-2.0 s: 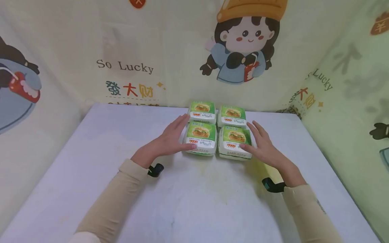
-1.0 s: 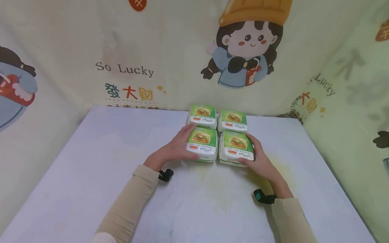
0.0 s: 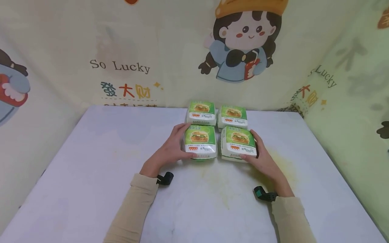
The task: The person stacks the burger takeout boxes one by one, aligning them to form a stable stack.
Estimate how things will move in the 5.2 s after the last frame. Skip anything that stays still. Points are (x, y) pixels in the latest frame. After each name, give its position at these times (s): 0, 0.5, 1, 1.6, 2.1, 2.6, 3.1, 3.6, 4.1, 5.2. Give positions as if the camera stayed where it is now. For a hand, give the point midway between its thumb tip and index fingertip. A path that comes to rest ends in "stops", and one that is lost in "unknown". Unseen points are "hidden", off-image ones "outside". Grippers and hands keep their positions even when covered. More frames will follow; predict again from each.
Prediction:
green and white burger box: (201, 142) (200, 141) (199, 140) (195, 152) (193, 155) (194, 153) (197, 158) stops
left hand: (193, 140) (193, 140) (192, 140) (186, 150) (185, 153) (186, 154) (190, 157) (188, 155) stops
right hand: (247, 143) (247, 143) (247, 142) (247, 143) (246, 143) (246, 144) (248, 143) (249, 143) (252, 141) (252, 136)

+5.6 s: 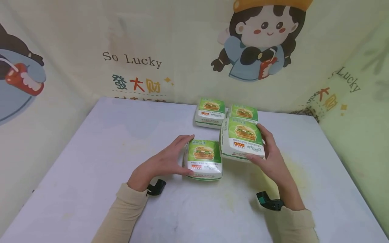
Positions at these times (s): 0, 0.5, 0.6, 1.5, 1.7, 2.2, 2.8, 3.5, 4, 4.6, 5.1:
green and white burger box: (203, 159) (202, 160) (202, 161) (203, 170) (203, 171) (204, 173) (205, 176) stops
green and white burger box: (243, 138) (226, 140) (225, 141) (213, 146) (213, 147) (210, 148) (209, 150) stops
right hand: (253, 139) (236, 140) (235, 141) (222, 148) (222, 148) (218, 151) (217, 154) (219, 154) (223, 152) (245, 130) (254, 118)

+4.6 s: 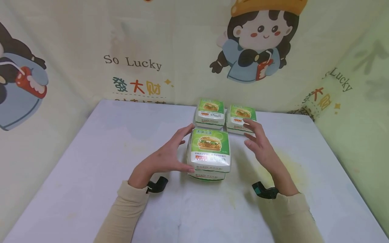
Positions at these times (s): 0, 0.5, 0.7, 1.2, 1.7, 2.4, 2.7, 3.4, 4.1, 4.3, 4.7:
green and white burger box: (241, 119) (241, 119) (241, 119) (241, 119) (241, 120) (241, 120) (242, 121) (249, 121) (256, 119) (256, 117) (254, 116)
right hand: (244, 128) (252, 118) (253, 115) (253, 113) (248, 114) (247, 117) (248, 117) (256, 116) (261, 112) (261, 110) (259, 108)

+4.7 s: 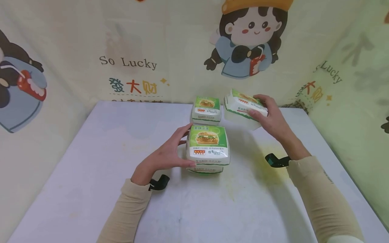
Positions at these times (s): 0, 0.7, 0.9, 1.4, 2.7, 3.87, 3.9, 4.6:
green and white burger box: (246, 109) (241, 109) (237, 110) (226, 115) (209, 127) (214, 132) (214, 131) (210, 127)
right hand: (252, 103) (248, 103) (243, 105) (231, 112) (216, 131) (219, 134) (219, 134) (217, 130)

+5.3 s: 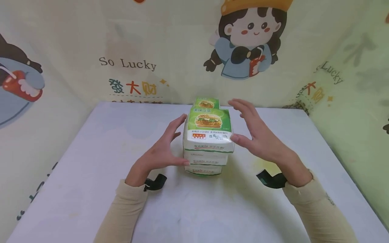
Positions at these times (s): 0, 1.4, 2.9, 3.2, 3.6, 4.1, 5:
green and white burger box: (206, 104) (206, 105) (214, 105) (218, 102) (224, 100) (233, 92) (232, 85)
left hand: (188, 140) (189, 128) stops
right hand: (229, 119) (213, 109) (219, 109) (224, 104) (232, 98) (239, 88) (240, 80)

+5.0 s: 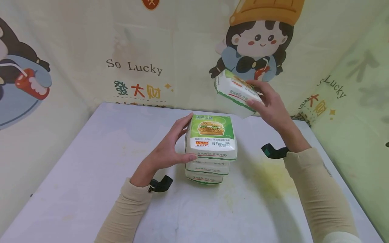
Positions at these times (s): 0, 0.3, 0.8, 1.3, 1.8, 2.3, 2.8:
green and white burger box: (238, 94) (236, 93) (229, 100) (224, 112) (220, 115) stops
right hand: (247, 89) (245, 90) (240, 96) (236, 110) (232, 117) (233, 120) (235, 118)

